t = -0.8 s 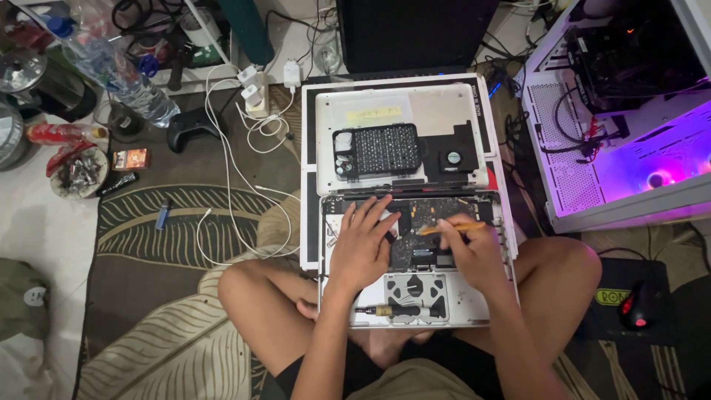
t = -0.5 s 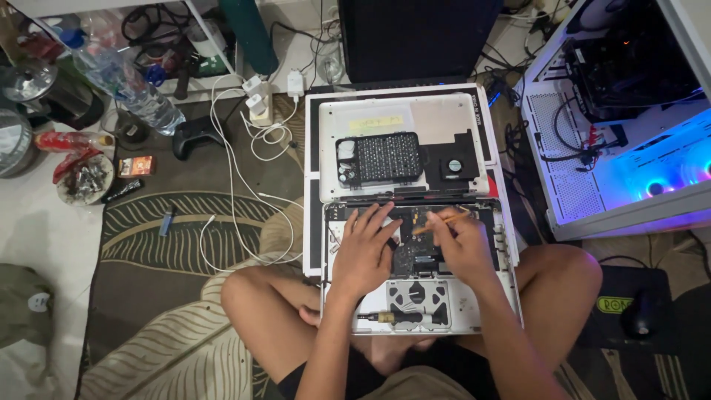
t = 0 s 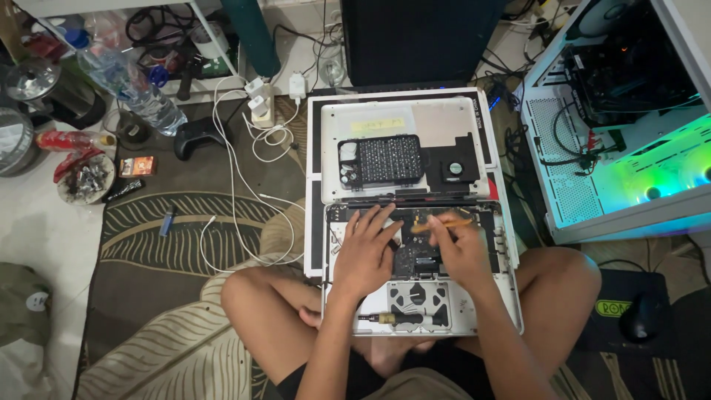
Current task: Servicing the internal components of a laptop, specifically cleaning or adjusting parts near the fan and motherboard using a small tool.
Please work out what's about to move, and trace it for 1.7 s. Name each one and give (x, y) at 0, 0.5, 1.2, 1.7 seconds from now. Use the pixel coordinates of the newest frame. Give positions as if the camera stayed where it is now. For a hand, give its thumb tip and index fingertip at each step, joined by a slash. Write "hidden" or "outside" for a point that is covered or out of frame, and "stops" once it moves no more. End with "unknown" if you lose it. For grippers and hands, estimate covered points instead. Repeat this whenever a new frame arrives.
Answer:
small brush with orange wooden handle: (443, 224) (439, 246) (448, 249) (452, 248)
right hand: (432, 221)/(428, 239) (426, 244)/(427, 262) (435, 248)/(433, 265) (442, 245)/(437, 258)

